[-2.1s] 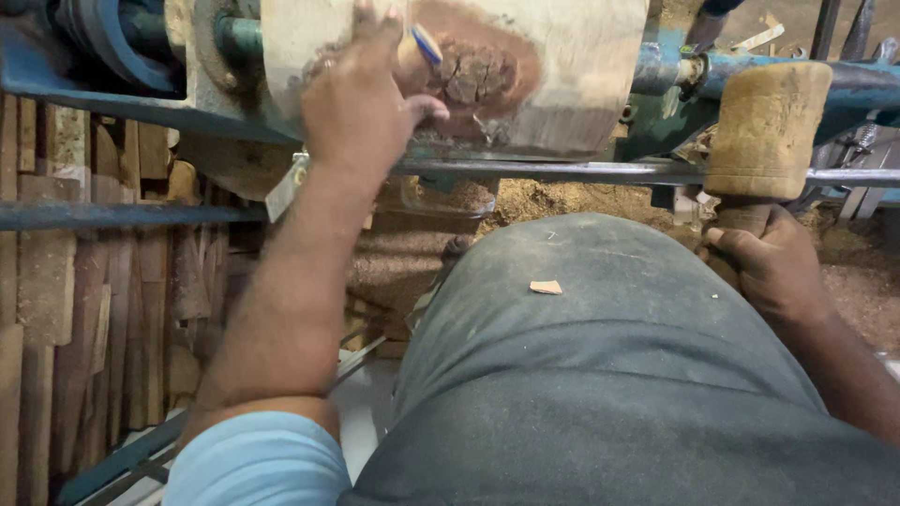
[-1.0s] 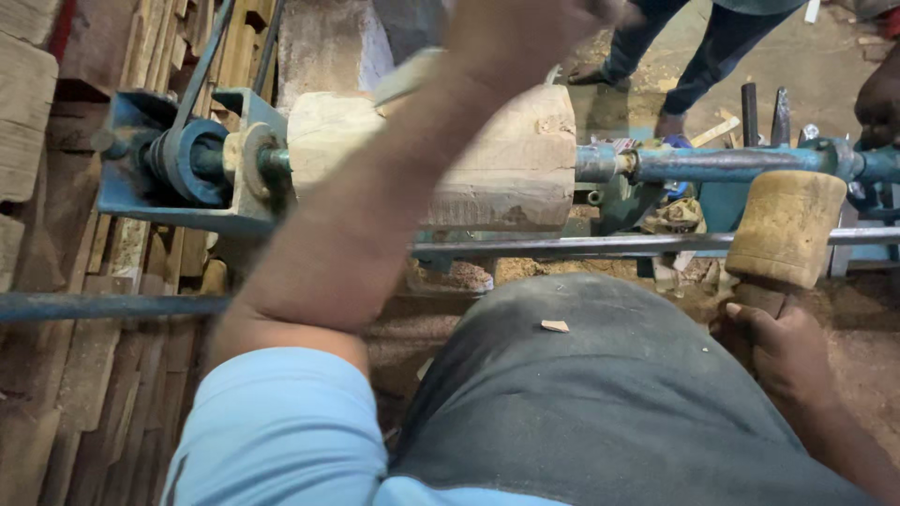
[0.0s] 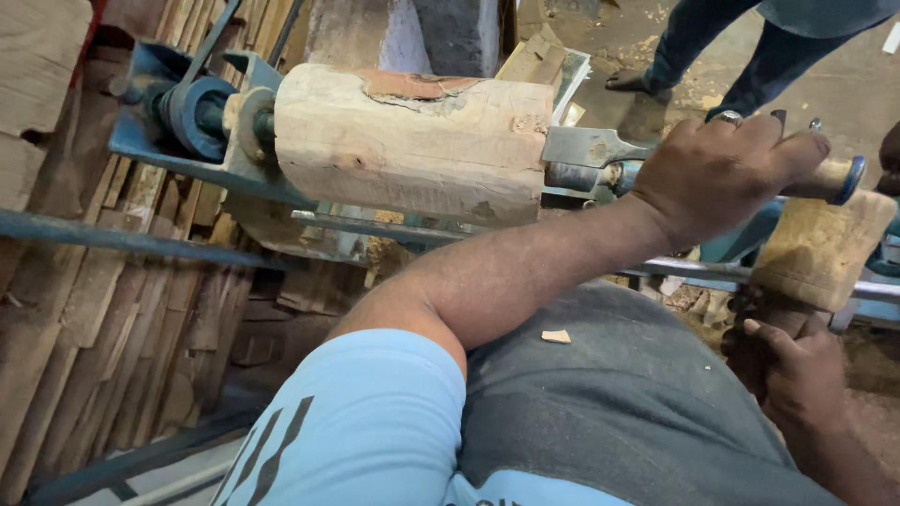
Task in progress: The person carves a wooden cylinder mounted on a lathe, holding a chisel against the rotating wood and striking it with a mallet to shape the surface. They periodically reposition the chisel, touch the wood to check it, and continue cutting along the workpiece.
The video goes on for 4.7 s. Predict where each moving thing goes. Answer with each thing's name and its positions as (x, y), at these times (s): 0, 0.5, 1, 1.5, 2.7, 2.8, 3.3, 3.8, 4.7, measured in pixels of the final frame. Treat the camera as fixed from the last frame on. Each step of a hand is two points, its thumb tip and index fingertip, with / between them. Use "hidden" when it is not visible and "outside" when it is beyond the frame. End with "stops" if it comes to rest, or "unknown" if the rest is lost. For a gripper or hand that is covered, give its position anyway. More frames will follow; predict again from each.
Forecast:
wide chisel with wooden handle: (689, 162) (689, 140) (661, 134) (685, 146) (669, 153) (660, 153) (691, 152) (660, 147) (701, 141)
wooden mallet: (814, 267) (873, 238) (837, 174) (869, 287) (816, 255) (796, 259) (781, 211) (775, 196) outside
left hand: (801, 167)/(816, 133) (797, 129)/(794, 100) (764, 139)/(745, 111) (809, 156)/(806, 116) (719, 152)/(738, 135) (726, 147)/(753, 121) (749, 157)/(713, 138) (716, 145)/(705, 138) (773, 151)/(792, 104)
right hand: (756, 323)/(763, 306) (841, 260)/(838, 263) (799, 256)/(800, 251) (807, 289)/(810, 273) (760, 332)/(761, 323) (763, 314)/(758, 314) (767, 317)/(779, 271) (788, 307)/(800, 259) (865, 269)/(874, 254)

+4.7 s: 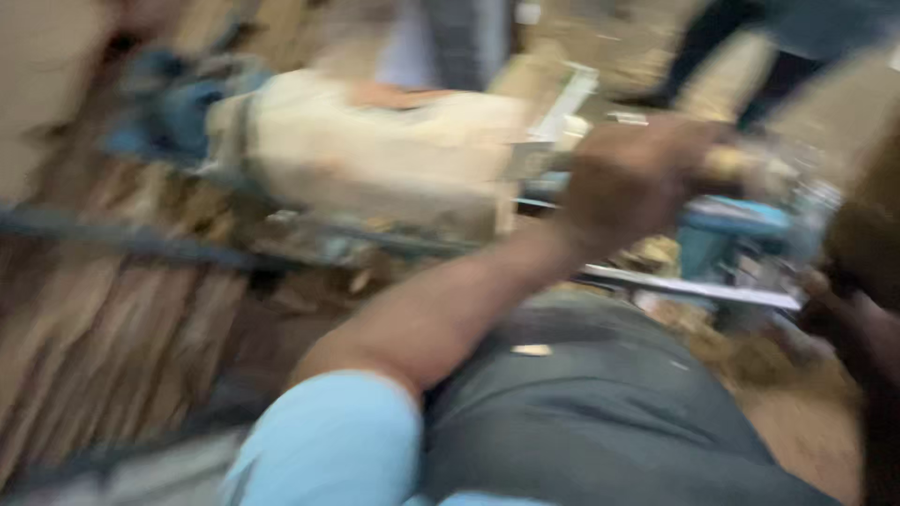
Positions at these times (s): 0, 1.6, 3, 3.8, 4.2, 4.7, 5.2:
wide chisel with wooden handle: (640, 162) (626, 160) (609, 180) (611, 186) (615, 168) (625, 164) (615, 169)
wooden mallet: (863, 246) hidden (782, 250) outside (797, 301) (794, 281) (779, 222)
left hand: (705, 174)/(716, 131) (701, 171)/(710, 123) (654, 188)/(667, 167) (668, 196)/(661, 171) (681, 170)/(688, 149) (696, 154)/(698, 142) (701, 171)/(692, 159)

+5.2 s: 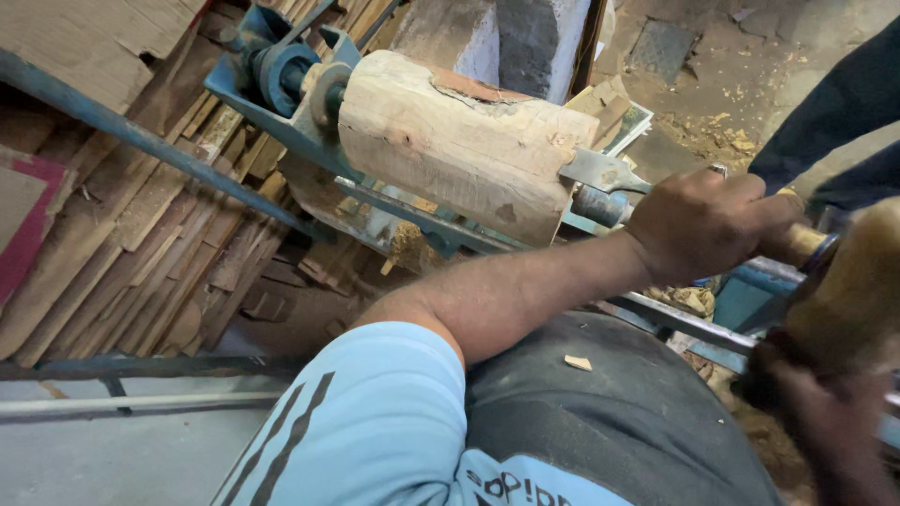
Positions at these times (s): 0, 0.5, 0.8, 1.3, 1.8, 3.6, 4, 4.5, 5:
wide chisel with wooden handle: (692, 209) (686, 205) (680, 206) (676, 198) (675, 195) hidden (739, 177) (730, 184) (716, 188)
wooden mallet: (848, 302) (862, 337) (838, 293) (869, 309) (868, 360) (856, 311) (871, 295) (878, 341) (874, 334)
left hand: (787, 228)/(780, 214) (773, 218)/(772, 212) (768, 217)/(762, 213) (762, 213)/(759, 206) (764, 212)/(753, 202) outside (859, 179)/(897, 146) (855, 208)/(849, 180) (847, 218)/(829, 185)
right hand: (791, 348)/(782, 352) (792, 359)/(787, 366) (768, 354)/(773, 361) (783, 339)/(785, 339) (800, 341)/(799, 330) (789, 365)/(786, 353) (798, 364)/(780, 352) (798, 390)/(788, 376) (793, 384)/(793, 360)

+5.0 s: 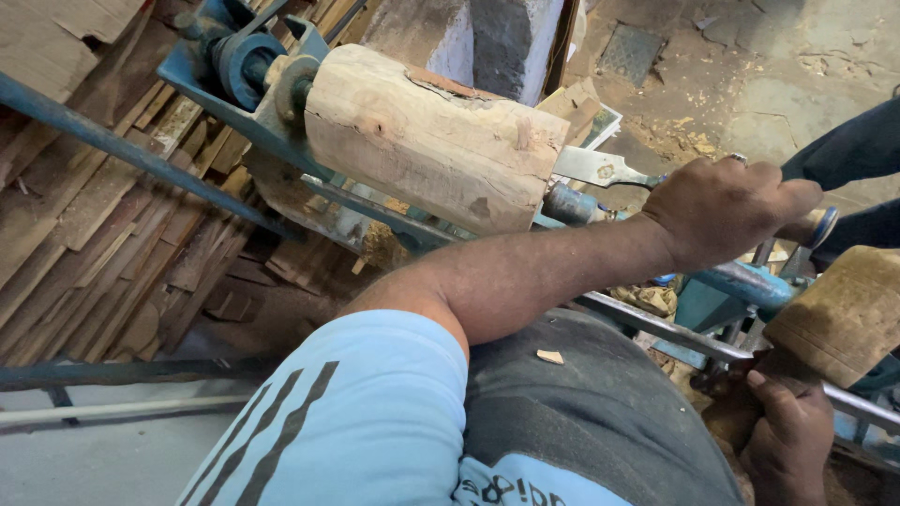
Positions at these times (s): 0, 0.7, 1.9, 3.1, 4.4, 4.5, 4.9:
wide chisel with wooden handle: (689, 194) (663, 193) (652, 210) (661, 201) (713, 202) (699, 201) (691, 193)
wooden mallet: (830, 335) (814, 273) (789, 292) (821, 282) (869, 309) (861, 313) (863, 328)
left hand: (811, 226)/(795, 194) (765, 221)/(753, 207) (730, 245)/(730, 239) (749, 244)/(741, 230) (850, 232)/(844, 213) (826, 225)/(828, 206) (816, 219)/(802, 193)
right hand: (757, 383)/(757, 359) (727, 322)/(731, 311) (708, 333)/(703, 324) (742, 341)/(748, 334) (787, 353)/(783, 342) (782, 357)/(782, 339) (784, 364)/(782, 352)

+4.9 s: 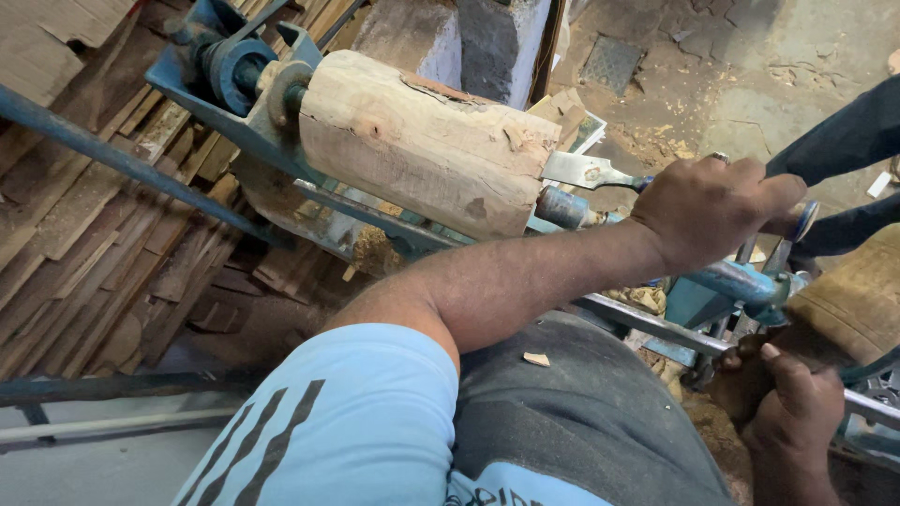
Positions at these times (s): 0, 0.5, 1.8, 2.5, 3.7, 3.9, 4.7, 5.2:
wide chisel with wooden handle: (675, 193) (685, 161) (666, 174) (673, 185) (686, 177) (685, 168) (669, 182) (667, 187)
wooden mallet: (841, 320) (871, 287) (853, 274) (860, 284) (863, 323) (848, 339) (869, 356) (850, 353)
left hand: (793, 215)/(780, 190) (786, 152)/(790, 131) (752, 158)/(735, 155) (789, 195)/(780, 180) (804, 175)/(796, 162) (785, 161)/(797, 145) (778, 193)/(764, 182) (771, 199)/(762, 192)
right hand: (768, 357)/(766, 346) (793, 318)/(796, 299) (780, 294)/(800, 268) (799, 326)/(796, 322) (842, 334)/(826, 328) (851, 327)/(837, 328) (804, 362)/(803, 336) (867, 336)/(855, 340)

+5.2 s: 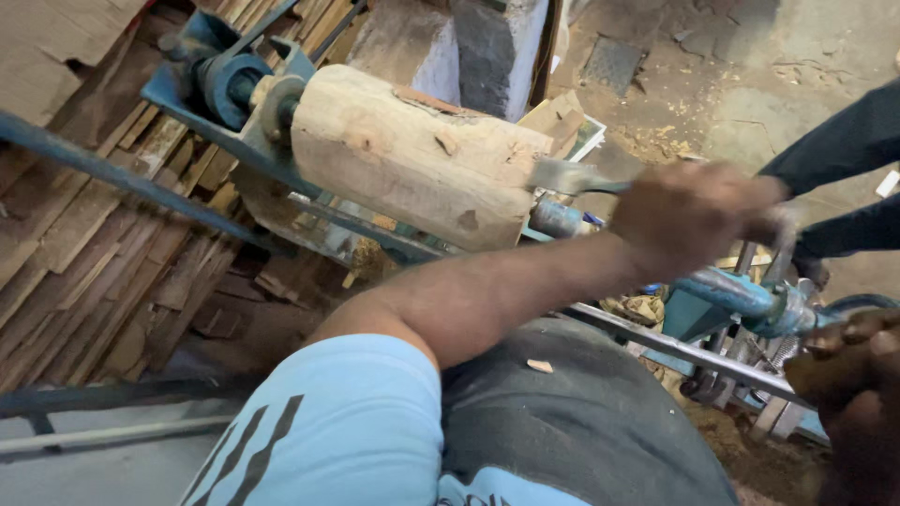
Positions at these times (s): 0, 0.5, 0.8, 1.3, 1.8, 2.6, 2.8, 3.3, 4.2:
wide chisel with wooden handle: (658, 197) (673, 191) (670, 186) (570, 179) (664, 202) (667, 189) (656, 193) (644, 189) (620, 187)
wooden mallet: (851, 365) (869, 357) (876, 255) (845, 262) (868, 309) (864, 358) (877, 345) (849, 353) (791, 239)
left hand: (764, 210)/(755, 202) (781, 197)/(772, 185) (776, 186)/(765, 178) (657, 175)/(663, 175) (775, 207)/(769, 195) (766, 192)/(766, 180) (764, 205)/(754, 187) (721, 196)/(728, 191) (721, 193)/(712, 189)
right hand: (869, 348)/(856, 352) (839, 347)/(834, 339) (812, 331)/(822, 317) (769, 337)/(768, 332) (831, 346)/(823, 353) (801, 338)/(800, 343) (812, 339)/(810, 342) (779, 321)/(780, 322) (732, 309)/(732, 307)

